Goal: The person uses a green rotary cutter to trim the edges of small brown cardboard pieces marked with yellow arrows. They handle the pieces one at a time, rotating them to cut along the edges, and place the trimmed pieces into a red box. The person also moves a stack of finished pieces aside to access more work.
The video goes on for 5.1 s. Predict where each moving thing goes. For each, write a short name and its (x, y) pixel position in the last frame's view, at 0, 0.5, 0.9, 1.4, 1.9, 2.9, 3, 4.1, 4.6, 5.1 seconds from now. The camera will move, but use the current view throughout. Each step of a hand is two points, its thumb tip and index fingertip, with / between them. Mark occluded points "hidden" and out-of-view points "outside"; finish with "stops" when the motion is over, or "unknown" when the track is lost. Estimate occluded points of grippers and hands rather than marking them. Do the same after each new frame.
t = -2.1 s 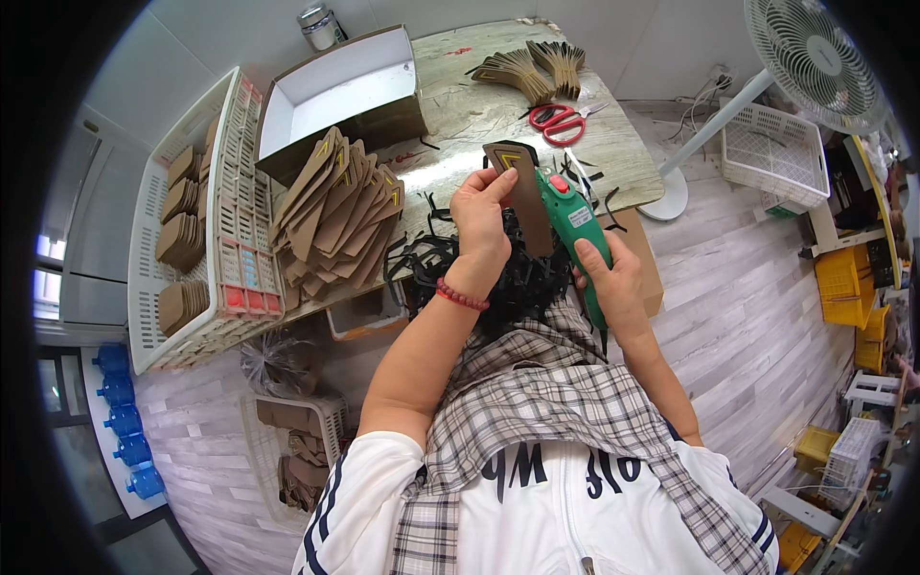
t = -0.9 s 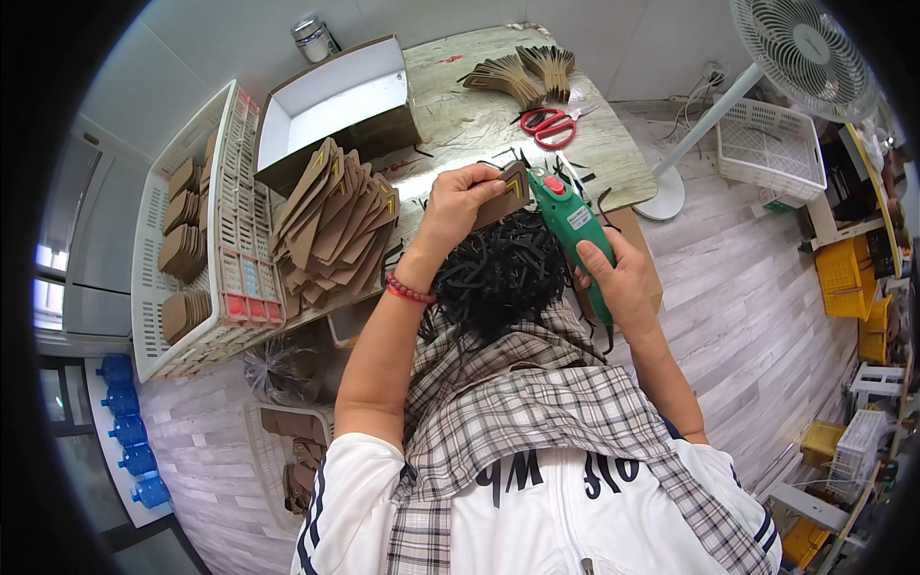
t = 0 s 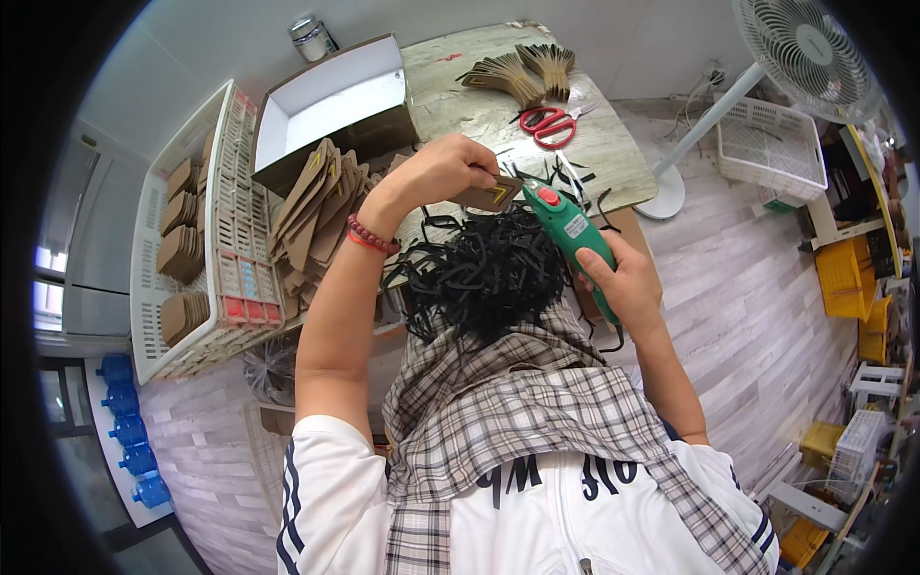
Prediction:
green electric cutter: (571, 233) (575, 241) (552, 260) (547, 257) (545, 251) (521, 147) (513, 145) (536, 150) stops
brown cardboard piece with yellow arrow: (486, 196) (455, 186) (444, 172) (448, 171) (454, 175) (303, 199) (299, 202) hidden hidden hidden
loose pile of brown cardboard pieces: (319, 216) (319, 216) (319, 216) (319, 216) (319, 216) (319, 216) (319, 216) (316, 231) (332, 225) (338, 207)
left hand: (489, 178)/(489, 173) (452, 206)/(456, 202) (472, 199)/(469, 190) (475, 203)/(469, 195) (483, 209)/(479, 198) (303, 191)/(323, 180) (307, 192)/(333, 187) (306, 191)/(315, 215) (316, 197)/(309, 198) (322, 199)/(317, 195)
right hand: (582, 249)/(583, 251) (579, 262)/(579, 262) (560, 285)/(565, 277) (556, 282)/(564, 273) (554, 273)/(560, 267) (521, 170)/(534, 134) (516, 164)/(527, 129) (356, 199)/(399, 209) (354, 210)/(408, 207) (350, 198)/(364, 204)

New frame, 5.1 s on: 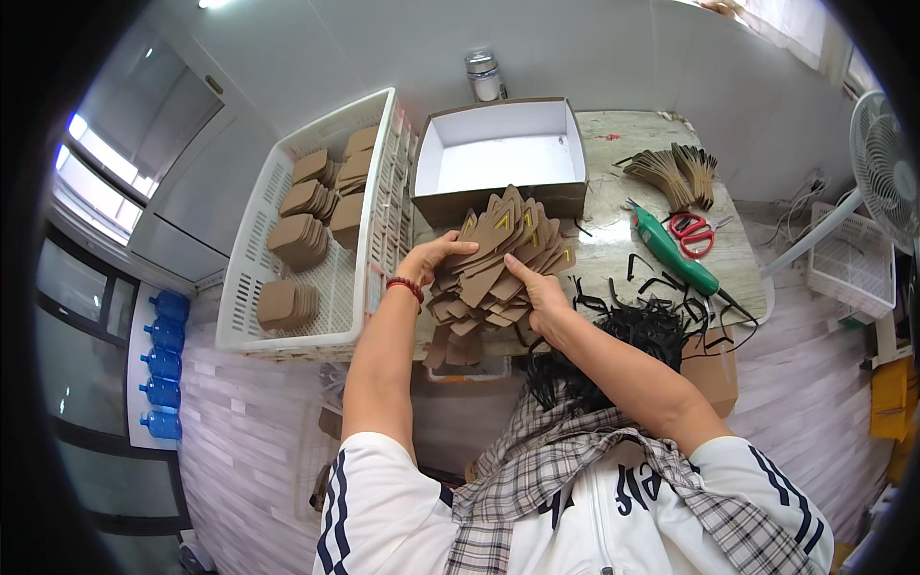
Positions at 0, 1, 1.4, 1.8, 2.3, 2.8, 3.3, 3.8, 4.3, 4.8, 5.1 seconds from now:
loose pile of brown cardboard pieces: (497, 262) (498, 132) (499, 143) (486, 164) (488, 161) (488, 161) (488, 161) (488, 161) (488, 161) (523, 164) (604, 149)
brown shoebox with white interior: (499, 157) (499, 157) (499, 157) (499, 157) (499, 157) (483, 191) (503, 179) (473, 194) (490, 185) (520, 199) (597, 186)
pair of brown cardboard pieces: (454, 346) (454, 346) (454, 346) (454, 346) (453, 311) (466, 327) (446, 124) hidden hidden hidden hidden
left hand: (478, 246)/(462, 236) (469, 97)/(469, 92) (488, 118)/(487, 113) (480, 140)/(477, 118) (474, 308)/(432, 290) (475, 322)/(469, 314) (458, 129)/(465, 114) (525, 225)/(520, 210) (478, 437)/(479, 428) (491, 445)/(493, 435) (496, 447)/(497, 437)
right hand: (509, 256)/(512, 262) (511, 129)/(525, 147) (509, 139)/(515, 161) (504, 143)/(504, 152) (600, 131)/(611, 137) (589, 172)/(586, 181) (579, 184)/(571, 188) (585, 169)/(580, 179) (608, 154)/(603, 163) (665, 175)/(656, 181) (751, 200)/(739, 200)

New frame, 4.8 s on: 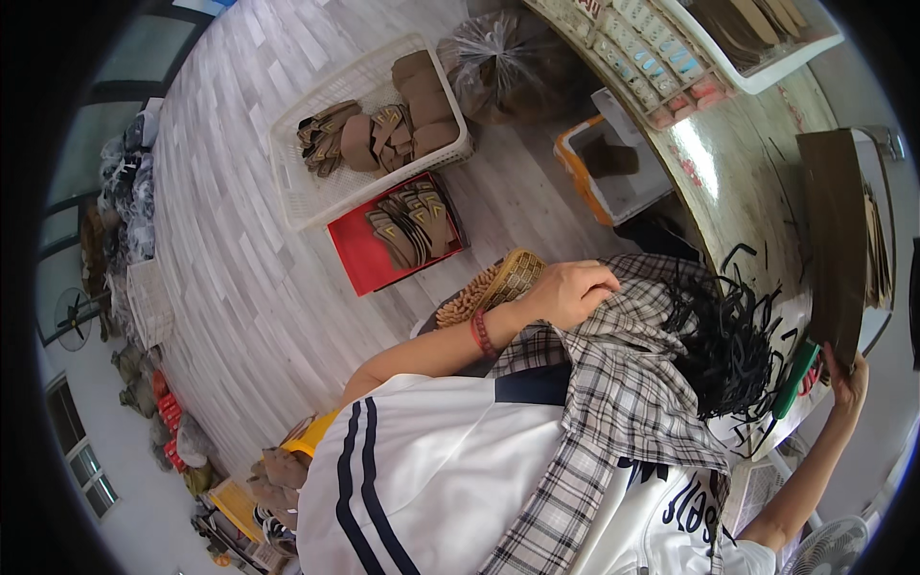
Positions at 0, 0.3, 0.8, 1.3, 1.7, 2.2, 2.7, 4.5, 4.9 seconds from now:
loose pile of brown cardboard pieces: (875, 247) (897, 346) (804, 527) (647, 533) (583, 498) (595, 489) (618, 491) hidden hidden
brown shoebox with white interior: (848, 241) (872, 329) (787, 509) (647, 523) (589, 495) (598, 485) (621, 488) hidden hidden
left hand: (605, 292)/(615, 286) (609, 301)/(616, 293) (607, 261)/(617, 257) (605, 223)/(612, 221) (559, 165)/(563, 161) (488, 160)/(485, 157) (521, 176)/(516, 173) (421, 276)/(426, 280) (435, 262)/(442, 258)
right hand: (848, 349)/(842, 338) (837, 435)/(835, 422) (701, 561)/(705, 552) (587, 516)/(592, 509) (559, 472)/(563, 467) (573, 464)/(577, 457) (598, 462)/(599, 459) (681, 475)/(675, 472) (703, 477)/(698, 475)

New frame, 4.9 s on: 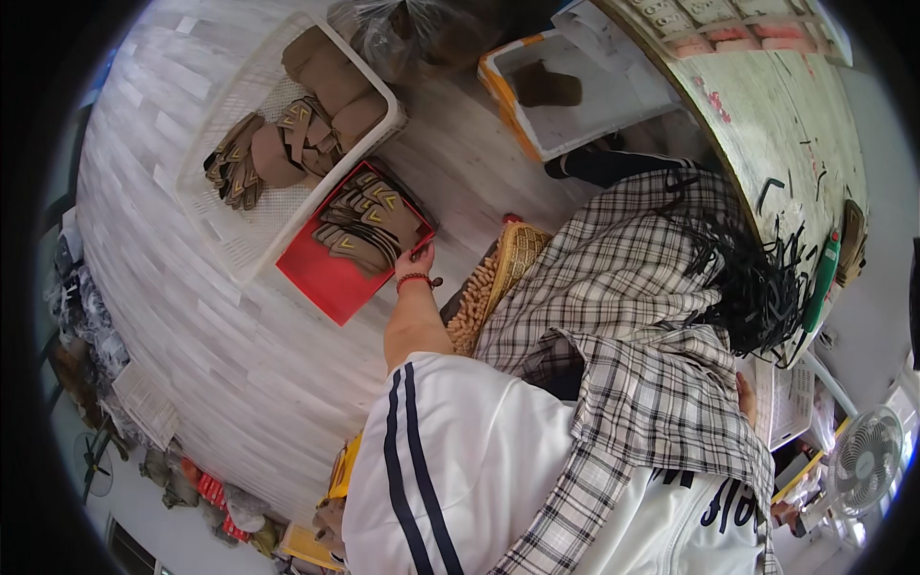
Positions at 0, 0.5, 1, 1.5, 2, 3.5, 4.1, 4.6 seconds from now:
red shoebox: (355, 241) (359, 245) (357, 246) (359, 241) (388, 218) (353, 226) (384, 227) (799, 322)
stack of black-edged brown cardboard pieces: (367, 224) (370, 228) (369, 231) (370, 224) (405, 207) (381, 200) (442, 191) (819, 311)
left hand: (406, 248)/(410, 240) (422, 247)/(421, 245) (415, 251)/(421, 249) (422, 237)/(422, 232) (461, 240)/(459, 235) (421, 272)/(437, 259) (317, 420)/(319, 365) (599, 549)/(578, 430)
right hand: (743, 377)/(735, 374) (742, 383)/(737, 379) (757, 392)/(754, 385) (774, 322)/(777, 288) (484, 200)/(501, 185) (491, 215)/(481, 176) (581, 259)/(570, 189) (768, 362)/(774, 297)

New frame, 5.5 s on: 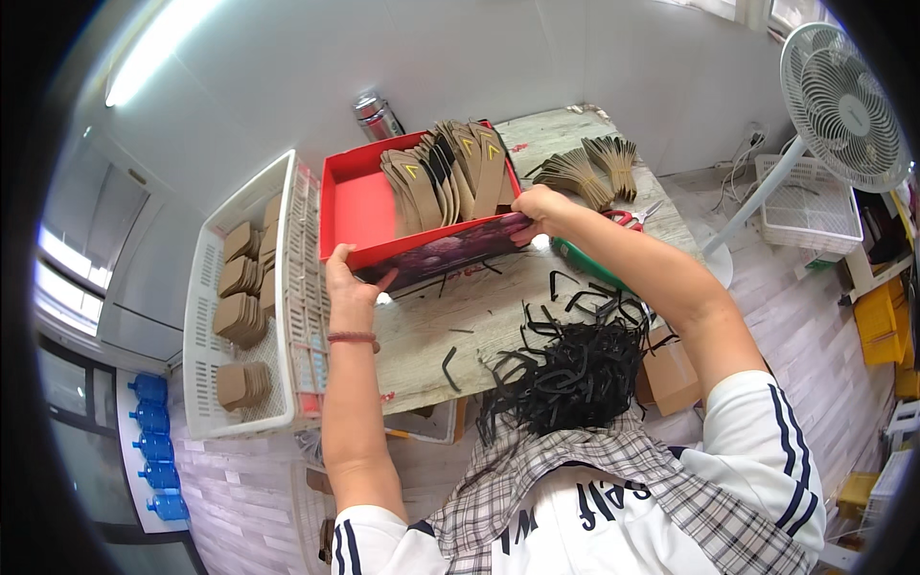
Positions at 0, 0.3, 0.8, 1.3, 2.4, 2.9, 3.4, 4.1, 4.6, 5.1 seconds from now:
red shoebox: (423, 208) (413, 200) (417, 188) stops
stack of black-edged brown cardboard pieces: (446, 180) (437, 167) (440, 166) (442, 163) (442, 141) (435, 126) (429, 186) (505, 255) (510, 262) (510, 262)
fanned bundle of small brown strips: (591, 171) (591, 171) (571, 148) stops
left hand: (353, 243)/(356, 239) (344, 223)/(350, 230) (360, 175)/(357, 177) (419, 172)/(408, 185) (433, 131)/(446, 145) (428, 115)/(446, 129) (425, 222)/(458, 197) (491, 262)/(490, 271) (462, 277)/(443, 272) (478, 261)/(470, 268)
right hand: (511, 208)/(510, 209) (514, 178)/(536, 165) (565, 161)/(593, 135) (484, 172)/(492, 171) (439, 162)/(492, 151) (422, 158)/(485, 129) (441, 279)/(521, 181) (504, 292)/(552, 236) (578, 270)/(603, 236) (611, 272)/(619, 256)

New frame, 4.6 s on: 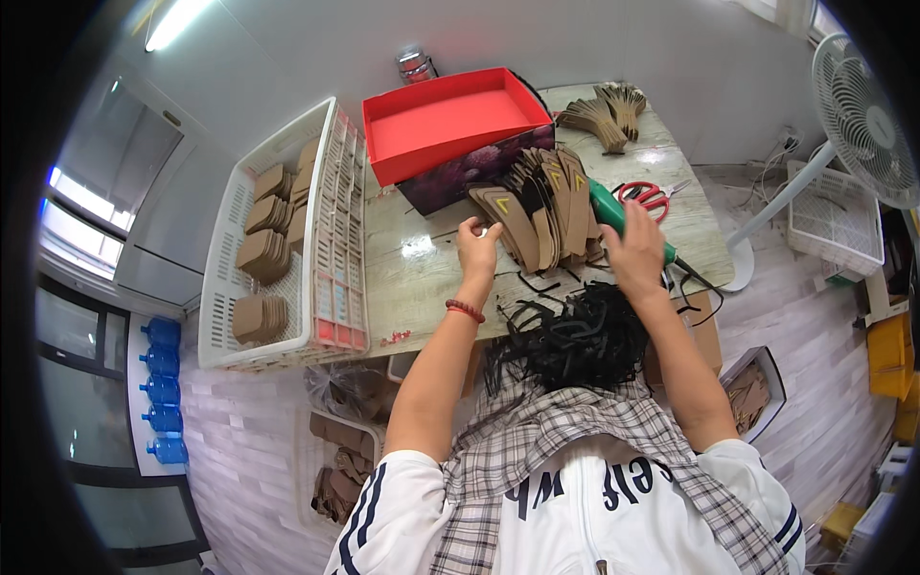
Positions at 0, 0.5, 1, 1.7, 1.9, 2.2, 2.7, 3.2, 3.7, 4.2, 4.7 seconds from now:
green electric cutter: (615, 216) (627, 213) (670, 279) (619, 319) (627, 323) (627, 325) (630, 324) (633, 324) (628, 330) (628, 325) (637, 325)
brown cardboard piece with yellow arrow: hidden (510, 221) (511, 219) (542, 272) (558, 277) (567, 281) (577, 290) (570, 305) (555, 292) (563, 307) (498, 260)
left hand: (492, 225)/(474, 220) (510, 211)/(501, 217) (509, 204)/(497, 208) (520, 256)/(517, 252) (537, 260)/(536, 258) (547, 263)/(546, 261) (560, 273)/(561, 270) (559, 282)/(562, 277) (550, 276)/(553, 271) (561, 292)/(564, 288) (467, 250)/(467, 247)
right hand: (605, 229)/(633, 201) (637, 239)/(645, 224) (679, 312)/(676, 309) (624, 350)/(626, 335) (630, 355)/(632, 341) (630, 355)/(633, 343) (632, 352)/(635, 342) (635, 353)/(638, 339) (630, 359)/(633, 343) (632, 354)/(634, 341) (638, 356)/(640, 339)

